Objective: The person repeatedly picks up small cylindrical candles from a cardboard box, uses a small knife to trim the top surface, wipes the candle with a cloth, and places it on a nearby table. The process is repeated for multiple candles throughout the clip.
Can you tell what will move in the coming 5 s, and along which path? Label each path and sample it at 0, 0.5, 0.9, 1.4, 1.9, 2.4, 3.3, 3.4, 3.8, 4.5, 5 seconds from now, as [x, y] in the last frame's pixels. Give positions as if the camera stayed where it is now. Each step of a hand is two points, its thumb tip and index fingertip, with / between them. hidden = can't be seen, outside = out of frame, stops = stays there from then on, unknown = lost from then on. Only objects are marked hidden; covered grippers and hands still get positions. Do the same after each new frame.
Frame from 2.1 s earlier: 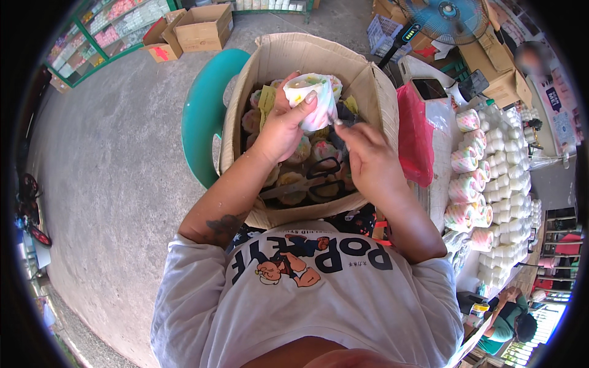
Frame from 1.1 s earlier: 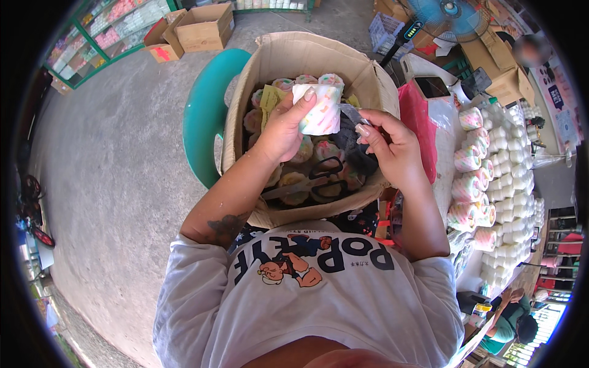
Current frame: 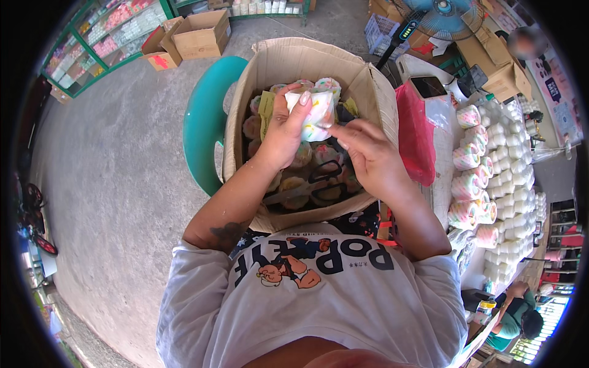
white spiral candle with colored flecks: [312, 115] [312, 112] [310, 112] [310, 112] [312, 112] [314, 113] [320, 125] [323, 134] [325, 146] stops
small knife with red handle: [330, 130] [340, 109] [335, 119] [352, 119] [355, 119] [353, 118] [355, 121] [351, 124] [343, 133] stops
left hand: [306, 94]/[302, 85] [304, 94]/[298, 83] [297, 91]/[296, 84] [294, 89]/[298, 88] unknown
right hand: [353, 143]/[333, 126] [360, 133]/[344, 113] [350, 141]/[335, 123] [355, 138]/[337, 118] [358, 139]/[336, 120] [357, 135]/[337, 117] [359, 126]/[353, 112] [358, 130]/[351, 117] [354, 137]/[344, 126] stops

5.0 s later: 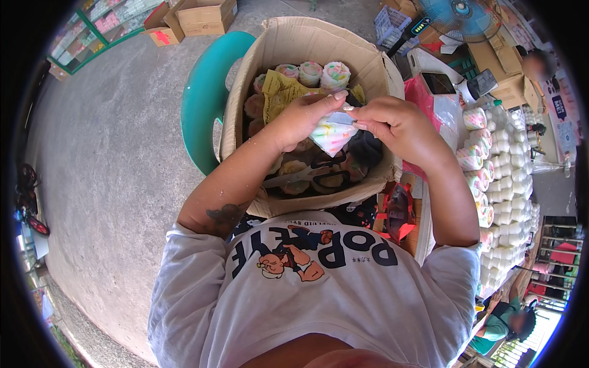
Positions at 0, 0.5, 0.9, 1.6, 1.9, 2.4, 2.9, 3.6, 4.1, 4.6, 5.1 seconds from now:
white spiral candle with colored flecks: [332, 132] [333, 133] [333, 132] [332, 135] [332, 136] [333, 135] [333, 133] [333, 130] [331, 133] [323, 125] [309, 161]
small knife with red handle: [350, 120] [349, 118] [363, 113] [350, 120] [348, 122] [347, 121] [347, 119] [362, 118] [363, 128] [363, 139] [338, 158]
left hand: [342, 91]/[348, 107] [344, 95]/[347, 105] [343, 94]/[346, 108] [344, 99]/[345, 107] [345, 100]/[346, 110] [345, 99]/[346, 108] [344, 97]/[346, 108] [341, 93]/[347, 111] [337, 94]/[351, 114] [320, 86]/[341, 108] [308, 170]/[316, 137]
right hand: [362, 125]/[355, 116] [361, 123]/[353, 112] [370, 120]/[364, 110] [363, 126]/[357, 117] [363, 127]/[356, 120] [361, 125]/[354, 117] [360, 125]/[353, 115] [373, 124]/[367, 114] [372, 133]/[364, 124] [374, 151]/[370, 138] [351, 183]/[346, 160]

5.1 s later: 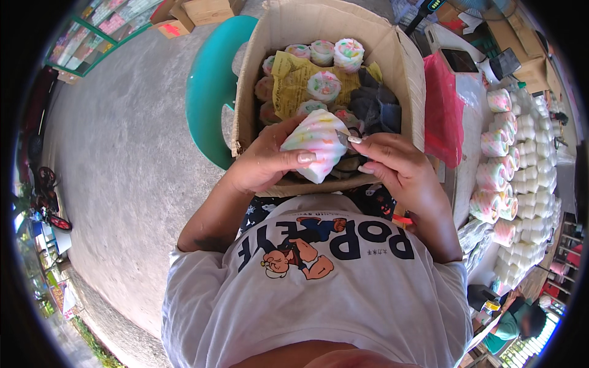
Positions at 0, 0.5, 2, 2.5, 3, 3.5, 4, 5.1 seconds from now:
white spiral candle with colored flecks: [317, 144] [319, 153] [324, 154] [325, 157] [327, 159] [328, 160] hidden [302, 107]
small knife with red handle: [349, 141] [351, 166] [354, 172] [371, 162] [371, 168] [365, 178] [377, 171] [339, 149]
left hand: [313, 155]/[326, 118] [319, 176]/[316, 119] [323, 187]/[329, 120] [323, 189]/[332, 123] [325, 190]/[334, 126] [325, 193]/[335, 128] unknown
right hand: [365, 168]/[357, 143] [356, 185]/[356, 151] [359, 189]/[360, 146] [366, 176]/[370, 136] [363, 178]/[370, 135] [360, 189]/[365, 141] [369, 181]/[374, 139] [358, 114]/[361, 100]

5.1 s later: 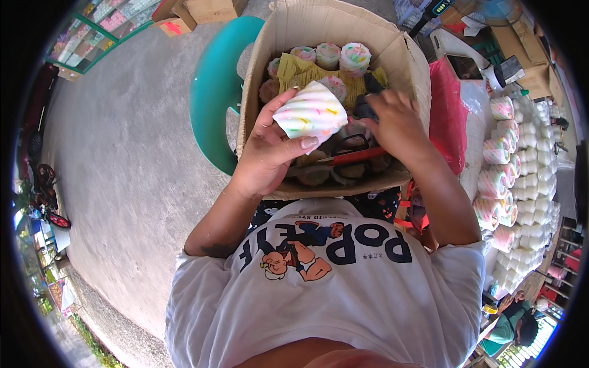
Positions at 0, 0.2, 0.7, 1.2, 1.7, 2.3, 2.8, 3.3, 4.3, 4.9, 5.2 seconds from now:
white spiral candle with colored flecks: [310, 114] [317, 120] [321, 123] [312, 131] [310, 146] [309, 143] [311, 142] [305, 140] hidden [310, 147] [311, 139]
small knife with red handle: [346, 158] [346, 158] [346, 158] [346, 158] [346, 158] [346, 158] [346, 158] [346, 158] [346, 158] [373, 134] [385, 124]
dark gray cloth: [368, 101] [372, 109] [361, 112] [377, 107] [316, 110] hidden hidden [377, 99] [331, 110] [363, 96] [363, 96]
left hand: [311, 142]/[296, 91] [321, 146]/[302, 98] [320, 139]/[320, 103] [281, 106]/[323, 110] [285, 109]/[319, 117] [280, 104]/[324, 116] [296, 121]/[310, 116] [255, 108]/[322, 114] [287, 114]/[314, 116] [278, 111]/[328, 121] [273, 107]/[323, 113]
right hand: [364, 120]/[367, 106] [380, 114]/[383, 105] [392, 87]/[376, 82] [401, 76]/[375, 74] [306, 114]/[320, 112] [312, 124]/[329, 128] [285, 139]/[305, 143] [417, 40]/[392, 43] [289, 153]/[316, 148] [338, 156]/[338, 142] [346, 159]/[339, 148]

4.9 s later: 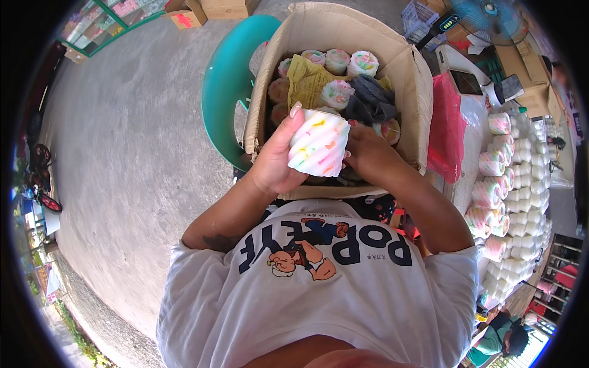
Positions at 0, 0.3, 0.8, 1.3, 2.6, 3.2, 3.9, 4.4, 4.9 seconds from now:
white spiral candle with colored flecks: [319, 143] [320, 136] [310, 129] [317, 137] [314, 135] stops
small knife with red handle: [380, 137] [390, 128] [403, 117] [360, 152] [339, 148] [342, 150] [333, 157] [345, 147] [340, 142]
left hand: [292, 105]/[337, 121] [288, 102]/[332, 113] [276, 103]/[322, 104] [297, 112]/[327, 113] [311, 121]/[305, 103] [313, 122]/[298, 103] [312, 124]/[297, 103] stops
right hand: [341, 157]/[341, 144] [348, 160]/[342, 150] [390, 129]/[392, 107] [370, 166]/[362, 146] [368, 182]/[345, 152] [370, 180]/[346, 156] [367, 177]/[344, 150] [371, 175]/[351, 147] [364, 175]/[343, 147]

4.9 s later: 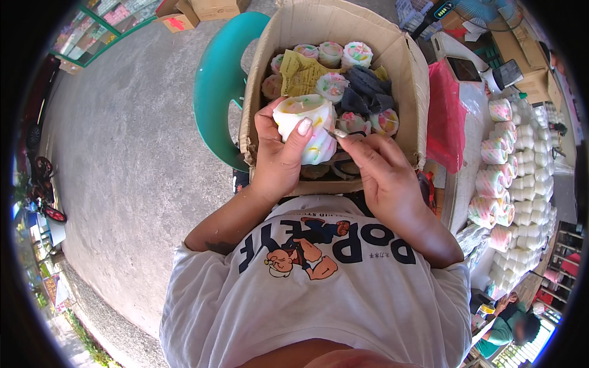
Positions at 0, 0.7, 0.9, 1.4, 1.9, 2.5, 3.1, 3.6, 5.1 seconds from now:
small knife with red handle: [336, 136] [327, 145] [327, 145] [334, 135] [341, 129] [332, 134] [327, 143] stops
left hand: [307, 122]/[287, 100] [304, 122]/[287, 100] [302, 122]/[287, 101] [300, 120]/[287, 101] [300, 123]/[294, 101] [302, 125]/[293, 100] [304, 122]/[287, 103] [301, 118]/[287, 103] [269, 114]/[303, 103]
right hand: [362, 169]/[338, 142] [361, 169]/[337, 141] [361, 170]/[337, 141] [361, 170]/[339, 140] [365, 161]/[347, 132] [361, 166]/[339, 136] [360, 172]/[337, 141] [360, 175]/[333, 150] [361, 170]/[338, 142]

